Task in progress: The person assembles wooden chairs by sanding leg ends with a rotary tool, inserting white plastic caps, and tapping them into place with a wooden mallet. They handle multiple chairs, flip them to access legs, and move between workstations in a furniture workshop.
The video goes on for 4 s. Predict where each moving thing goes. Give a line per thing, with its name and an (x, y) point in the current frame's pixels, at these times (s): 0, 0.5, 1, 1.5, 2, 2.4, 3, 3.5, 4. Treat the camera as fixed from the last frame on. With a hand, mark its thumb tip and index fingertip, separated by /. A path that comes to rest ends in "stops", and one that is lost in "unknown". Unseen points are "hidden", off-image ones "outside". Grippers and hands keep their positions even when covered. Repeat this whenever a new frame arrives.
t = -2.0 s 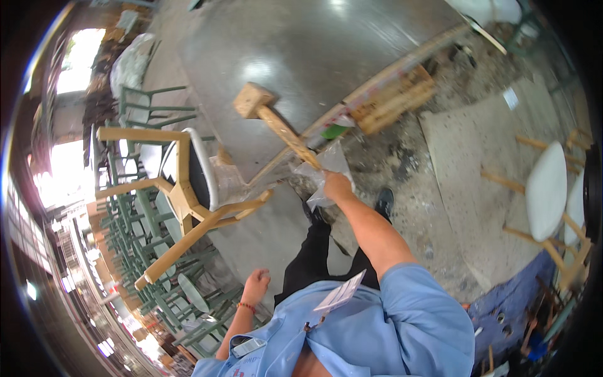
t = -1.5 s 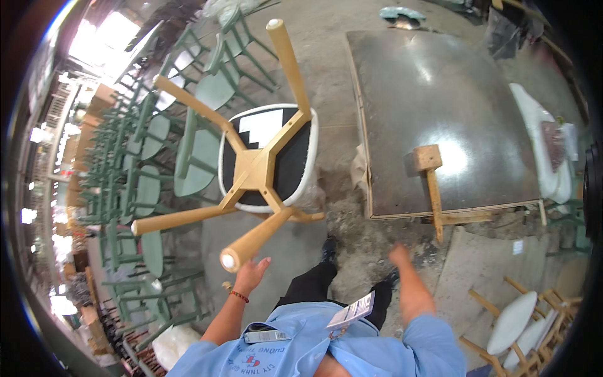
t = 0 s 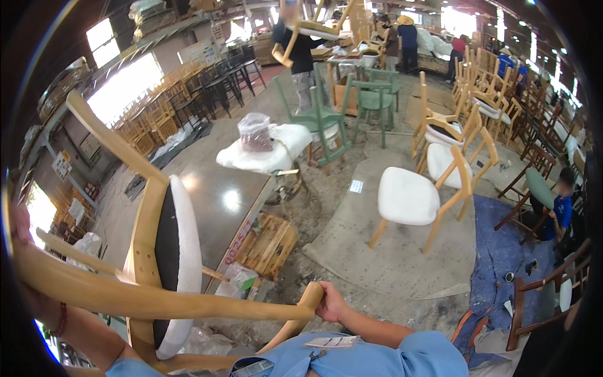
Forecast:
wooden chair with white seat: (162, 269) (252, 182) (343, 134) (393, 146) (399, 150) (393, 150) (385, 150) (392, 191) (398, 213)
right hand: (321, 281)/(306, 289) (409, 232)/(393, 234) (405, 229)/(395, 235) (396, 240)/(390, 244) (402, 241)/(400, 252) (395, 242)/(397, 256) (399, 252)/(394, 264) (405, 320)/(404, 305) (414, 374)/(419, 359)

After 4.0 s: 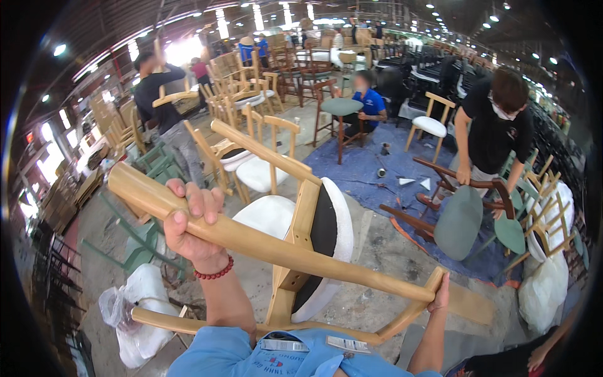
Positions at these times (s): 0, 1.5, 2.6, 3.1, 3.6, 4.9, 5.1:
wooden chair with white seat: (309, 250) (500, 333) (543, 291) (549, 287) (552, 264) (560, 258) (559, 269)
left hand: (176, 217)/(177, 191) (508, 231)/(510, 230) (541, 271)/(539, 271) (539, 286)/(535, 286) (540, 269)/(540, 277) (549, 246)/(545, 246) (554, 245)/(551, 245)
right hand: (447, 272)/(432, 269) outside (512, 362)/(505, 366) (562, 300)/(558, 308) (562, 259)/(562, 263) (535, 318)/(531, 324) (514, 333)/(509, 338)

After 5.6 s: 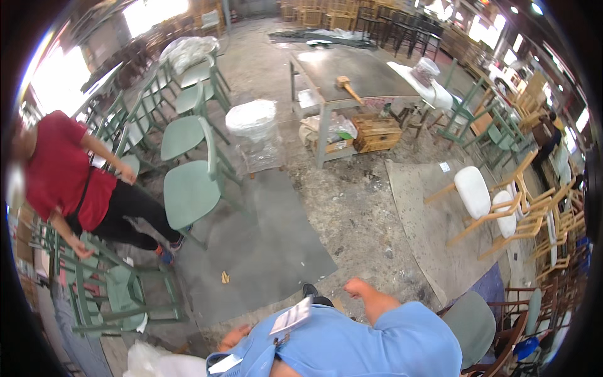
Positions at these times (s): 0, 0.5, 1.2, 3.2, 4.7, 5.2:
green wooden chair: (194, 190) (194, 190) (198, 187) (389, 44) (348, 19) (348, 19)
wooden mallet: (348, 88) (348, 88) (348, 88) hidden (367, 84) (380, 81)
left hand: (247, 325)/(245, 324) (199, 159)/(202, 164) (180, 150)/(192, 159) outside (368, 92)/(358, 90) (400, 110)/(389, 106)
right hand: (344, 288)/(345, 289) (367, 280)/(365, 281) (341, 287)/(341, 290) (427, 58)/(423, 57) (442, 139)/(444, 143) (424, 110)/(425, 109)

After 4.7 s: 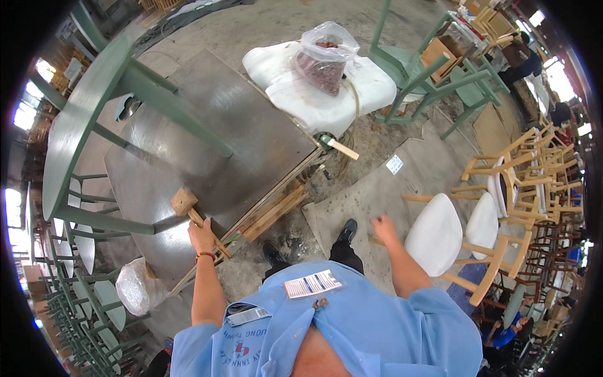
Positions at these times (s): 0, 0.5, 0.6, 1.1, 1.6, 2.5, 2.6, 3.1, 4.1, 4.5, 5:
wooden mallet: (195, 216) (211, 196) stops
paintbrush with wooden handle: (339, 147) (324, 149) (330, 151) (427, 109) (452, 69) (450, 71) (450, 70) (452, 73) (452, 71) (452, 72) (454, 76)
left hand: (207, 217)/(193, 221) (266, 256)/(245, 257) (286, 262)/(270, 262) (382, 131)/(378, 129) (440, 72)/(427, 63) (440, 79)/(433, 65) stops
right hand: (371, 220)/(377, 219) (331, 158)/(332, 151) (334, 157)/(334, 152) (437, 109)/(428, 105) (459, 73)/(457, 66) (457, 73)/(454, 64) (457, 72)/(454, 64) (460, 76)/(457, 67) (460, 73)/(457, 65) (460, 75)/(458, 67) (462, 79)/(460, 71)

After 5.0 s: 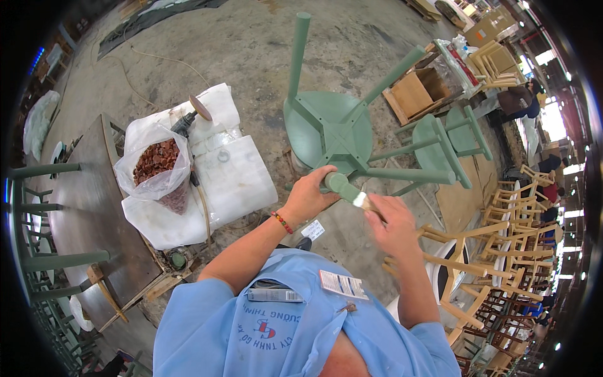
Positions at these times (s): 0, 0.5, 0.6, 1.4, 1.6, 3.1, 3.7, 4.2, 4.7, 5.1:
paintbrush with wooden handle: (362, 201) (416, 211) (447, 218) (453, 182) (451, 184) (442, 187) (473, 140) (425, 56) (427, 57) (418, 52)
left hand: (340, 195)/(336, 168) (338, 193)/(334, 170) (338, 191)/(334, 171) (331, 178)/(323, 169) (332, 179)/(324, 169) (338, 186)/(328, 173) (336, 194)/(327, 177) (339, 201)/(323, 185) stops
right hand: (370, 214)/(373, 197) (418, 223)/(419, 213) (443, 227)/(445, 219) (455, 193)/(458, 183) (452, 194)/(455, 185) (448, 195)/(449, 189) (474, 146)/(466, 141) (428, 59)/(427, 57) (429, 59)/(427, 58) (424, 55)/(422, 56)

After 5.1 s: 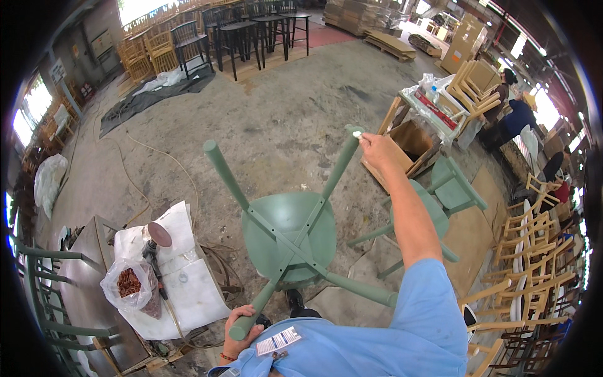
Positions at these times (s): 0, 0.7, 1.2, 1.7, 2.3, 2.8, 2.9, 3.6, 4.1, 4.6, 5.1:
paintbrush with wooden handle: (358, 135) (340, 128) (223, 142) (222, 141) (223, 142) (226, 142) (228, 143) (225, 140) (139, 285) (170, 351) (176, 349)
left hand: (264, 327)/(250, 314) (267, 327)/(253, 314) (270, 325)/(258, 313) (272, 325)/(259, 312) (272, 324)/(260, 311) (272, 324)/(260, 312) (272, 324)/(260, 311) (269, 325)/(259, 308) (148, 314)/(156, 304) (172, 354)/(174, 353) (178, 353)/(179, 356)
right hand: (365, 137)/(365, 137) (345, 132)/(347, 135) (228, 143)/(231, 142) (223, 145)/(226, 143) (227, 144)/(231, 144) (230, 147)/(232, 141) (232, 145)/(234, 140) (225, 146)/(228, 142) (151, 298)/(144, 282) (191, 332)/(190, 324) (217, 317)/(218, 311)

